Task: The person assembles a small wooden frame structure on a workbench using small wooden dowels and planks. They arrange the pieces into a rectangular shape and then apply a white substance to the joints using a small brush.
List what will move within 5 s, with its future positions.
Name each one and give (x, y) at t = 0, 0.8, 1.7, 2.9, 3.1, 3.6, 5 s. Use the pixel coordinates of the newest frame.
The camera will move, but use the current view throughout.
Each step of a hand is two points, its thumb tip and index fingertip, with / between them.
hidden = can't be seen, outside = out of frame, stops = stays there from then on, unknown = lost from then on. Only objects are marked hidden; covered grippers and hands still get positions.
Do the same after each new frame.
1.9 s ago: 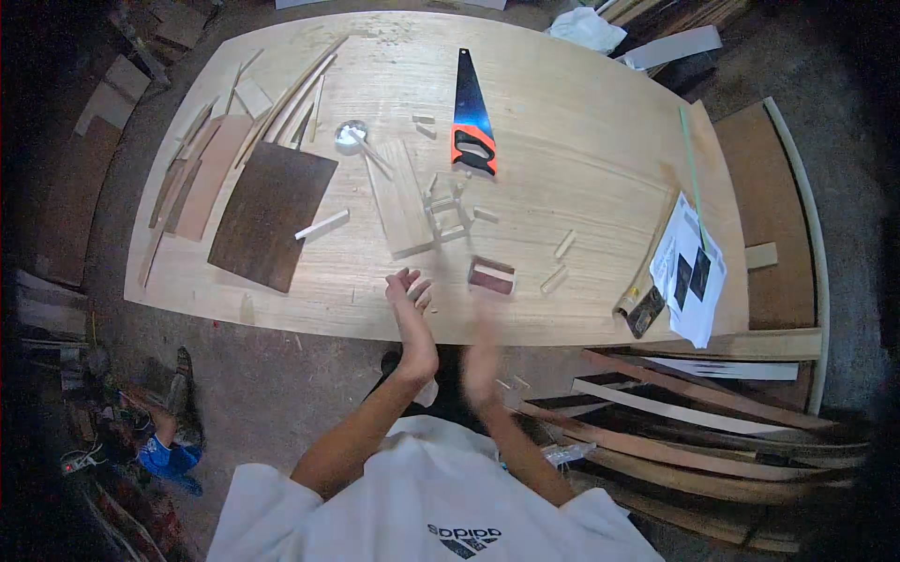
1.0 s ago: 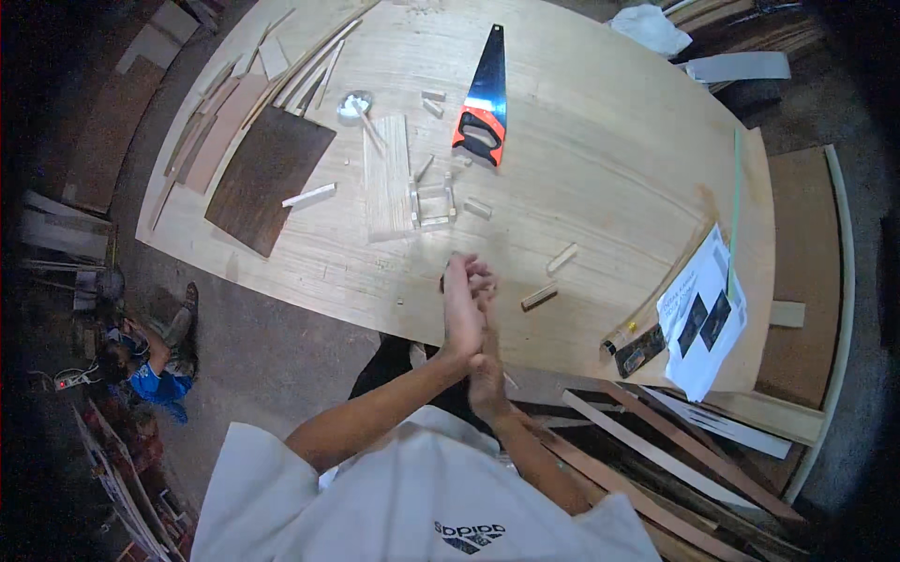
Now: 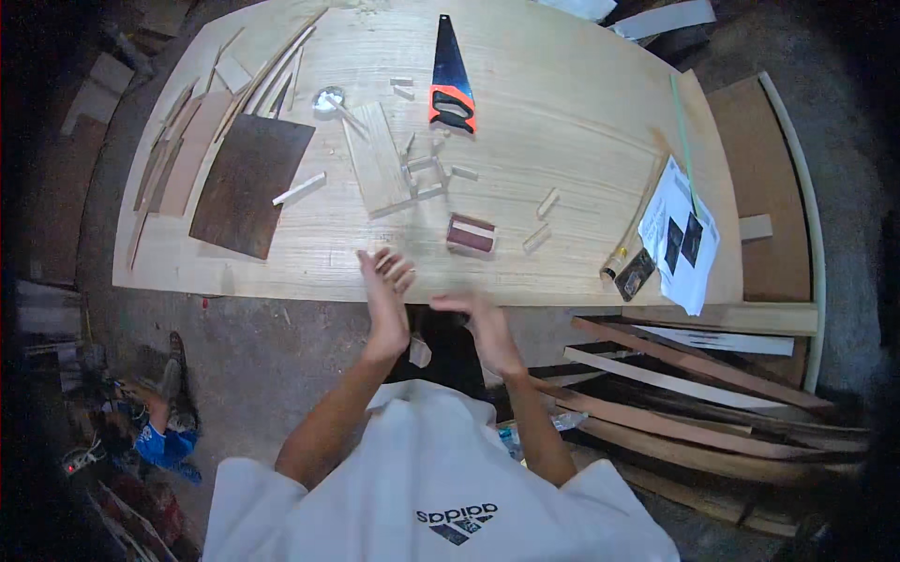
short pale wooden stick: (536, 239) (536, 239) (535, 242) (446, 162) stops
left hand: (365, 255)/(393, 248) (423, 241)/(448, 238) (467, 247)/(464, 250) (387, 242)/(380, 230) stops
right hand: (474, 294)/(440, 300) (503, 261)/(486, 245) (538, 240)/(559, 241) (451, 162)/(452, 164) (452, 167)/(452, 166) (451, 163)/(450, 164) (453, 159)/(453, 164)

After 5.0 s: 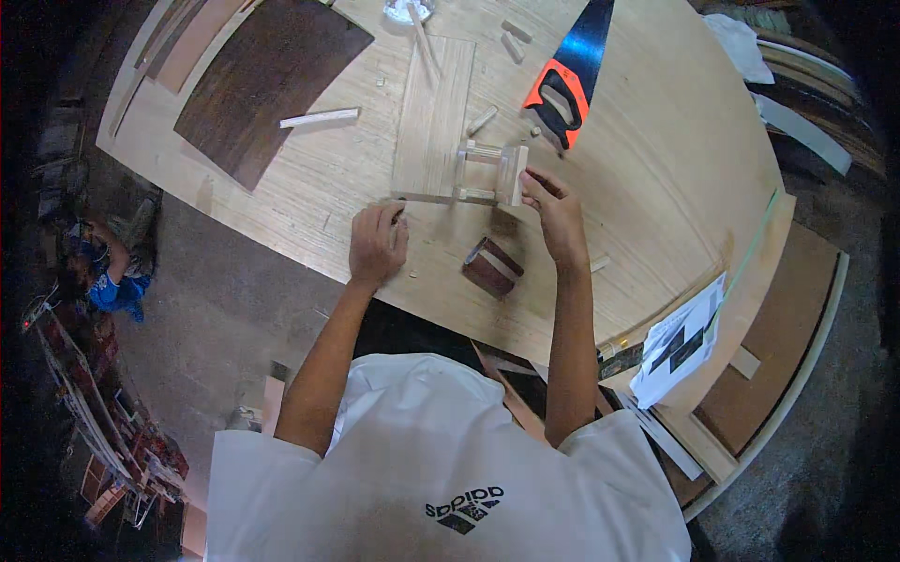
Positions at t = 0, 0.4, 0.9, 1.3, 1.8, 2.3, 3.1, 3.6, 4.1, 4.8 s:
short pale wooden stick: (517, 176) (517, 175) (514, 177) (514, 177) (514, 177) (463, 178) (372, 186) (293, 147) (258, 148) (290, 136)
small pale wooden piece: hidden hidden (546, 230) (511, 264) (536, 283) (548, 292) hidden hidden hidden hidden
left hand: (403, 223)/(400, 205) (403, 221)/(401, 205) (403, 222)/(401, 206) (400, 218)/(399, 211) (411, 185)/(414, 191) (522, 193)/(509, 165) (373, 197)/(356, 178) (296, 149)/(302, 147) (259, 147)/(267, 145) (290, 136)/(301, 134)
right hand: (526, 176)/(523, 171) (529, 175)/(523, 170) (553, 212)/(545, 213) (527, 249)/(512, 256) (549, 267)/(534, 280) (563, 280)/(546, 286) (520, 274)/(519, 269) (372, 155)/(377, 159) (435, 54)/(443, 50) (435, 54)/(438, 51)

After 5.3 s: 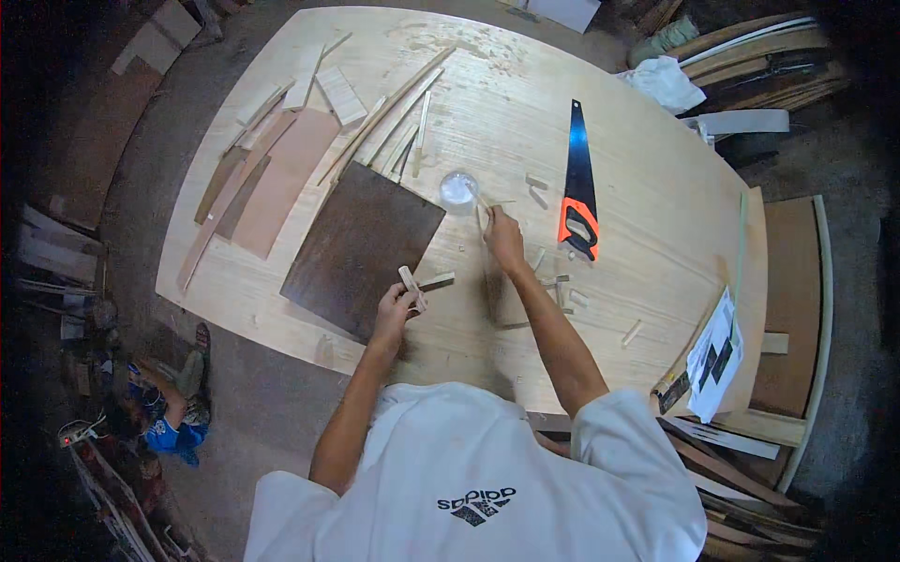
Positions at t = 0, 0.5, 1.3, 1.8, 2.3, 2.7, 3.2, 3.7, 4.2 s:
short pale wooden stick: (412, 288) (415, 213) (431, 167) (436, 167) (481, 280) (509, 320) (522, 331) (534, 341) (527, 334)
wooden glue applicator stick: (481, 202) (485, 201) (475, 197) (492, 200) (556, 266) (589, 324) (595, 336) (593, 316) (606, 307)
small round dish of white glue: (458, 190) (458, 190) (456, 191) (462, 208) stops
left hand: (413, 290)/(418, 288) (408, 212)/(421, 223) (448, 178)/(439, 174) (452, 179)/(440, 181) (477, 272)/(492, 270) (500, 332)/(511, 314) (515, 351)/(520, 325) (530, 373)/(521, 334) (520, 368)/(513, 338)
right hand: (489, 214)/(490, 213) (486, 210)/(492, 210) (485, 216)/(485, 206) (503, 226)/(501, 215) (573, 300)/(570, 282) (605, 347)/(606, 323) (613, 352)/(619, 330) (606, 343)/(603, 324) (612, 336)/(615, 316)

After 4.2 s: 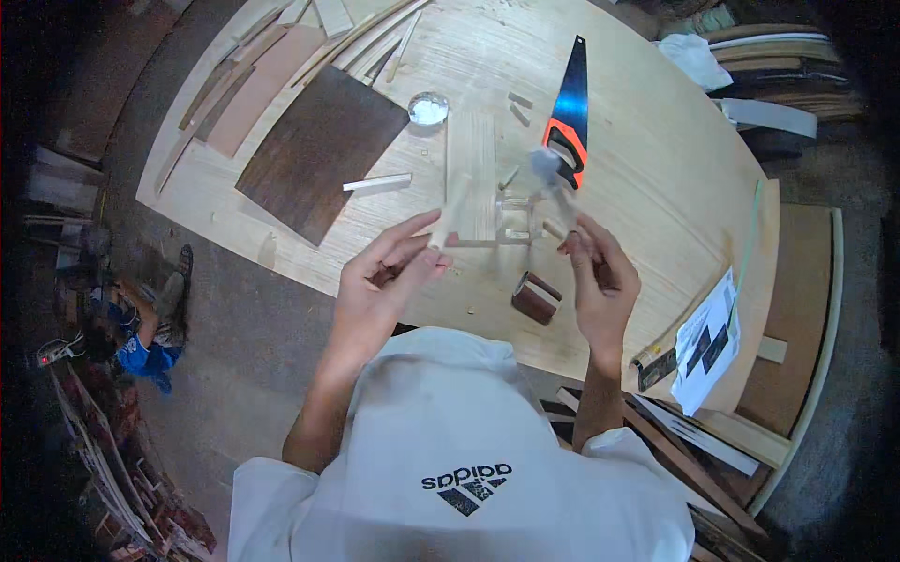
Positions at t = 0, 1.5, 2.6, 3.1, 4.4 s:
short pale wooden stick: (450, 215) (411, 251) (413, 247) (414, 251) (413, 256)
wooden glue applicator stick: (561, 197) (464, 285) (469, 311) (469, 294) (464, 307)
left hand: (432, 254)/(433, 219) (388, 214)/(422, 183) (389, 208)/(424, 181) (395, 207)/(426, 178) (394, 212)/(427, 186)
right hand: (571, 244)/(575, 216) (522, 298)/(506, 275) (541, 308)/(511, 285) stops

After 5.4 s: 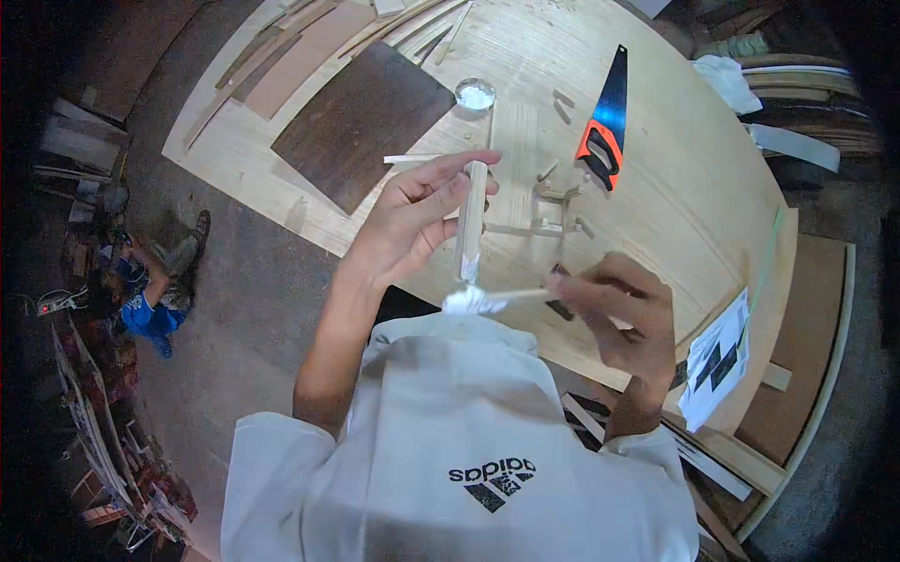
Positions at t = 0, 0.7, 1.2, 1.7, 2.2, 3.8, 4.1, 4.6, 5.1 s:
short pale wooden stick: (471, 221) (470, 217) (469, 221) (470, 226) (451, 205) (479, 224) stops
wooden glue applicator stick: (506, 296) (522, 258) (513, 295) (517, 266) (593, 231) (523, 289) (530, 263) (523, 292) (526, 269)
left hand: (461, 174)/(491, 157) (452, 171)/(485, 153) (455, 176)/(487, 158) (455, 184)/(487, 161) (458, 206)/(484, 190) (461, 231)/(496, 226) (458, 230)/(495, 226) (456, 231)/(490, 224) (455, 237)/(485, 232)
right hand: (575, 295)/(558, 268) (575, 292)/(562, 257) (577, 302)/(557, 271) (575, 297)/(557, 264) (609, 274)/(605, 235) (579, 289)/(566, 262) (585, 289)/(569, 261) (580, 292)/(568, 269) (577, 292)/(570, 269)

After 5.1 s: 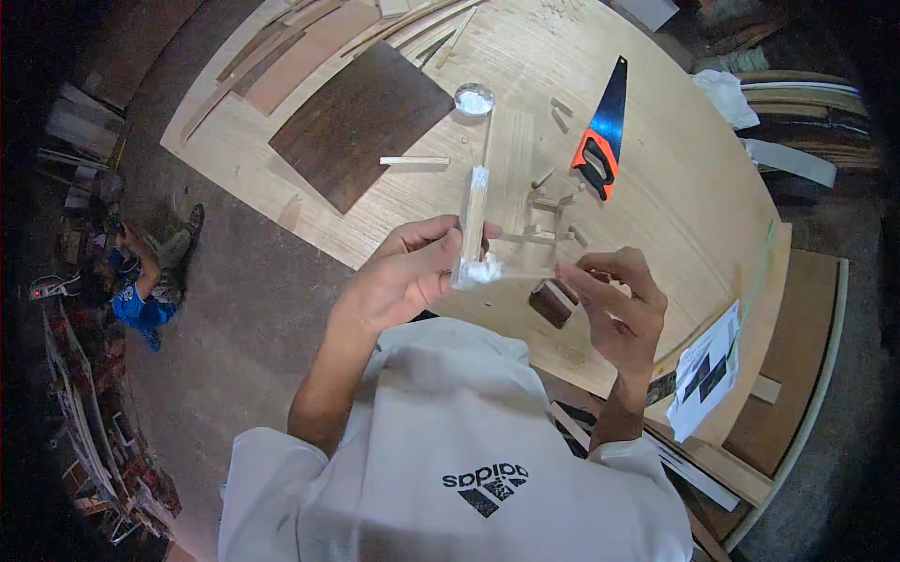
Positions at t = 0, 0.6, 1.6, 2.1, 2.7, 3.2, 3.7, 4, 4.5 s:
short pale wooden stick: (472, 225) (475, 223) (479, 225) (478, 227) (471, 220) (465, 215) (469, 222) (467, 222) (425, 206)
wooden glue applicator stick: (517, 273) (509, 276) (527, 278) (535, 265) (537, 257) (531, 272) (524, 285) (537, 255) (514, 252)
left hand: (449, 238)/(478, 235) (455, 239)/(487, 229) (457, 230)/(492, 223) (459, 228)/(491, 220) (451, 229)/(489, 216) (445, 230)/(483, 209) (445, 235)/(481, 217) (446, 239)/(483, 219) (430, 232)/(444, 196)
right hand: (568, 297)/(562, 273) (559, 298)/(550, 276) (568, 295)/(562, 272) (573, 289)/(567, 264) (579, 284)/(574, 255) (576, 293)/(567, 262) (574, 291)/(566, 266) (582, 278)/(576, 250) (536, 293)/(533, 261)

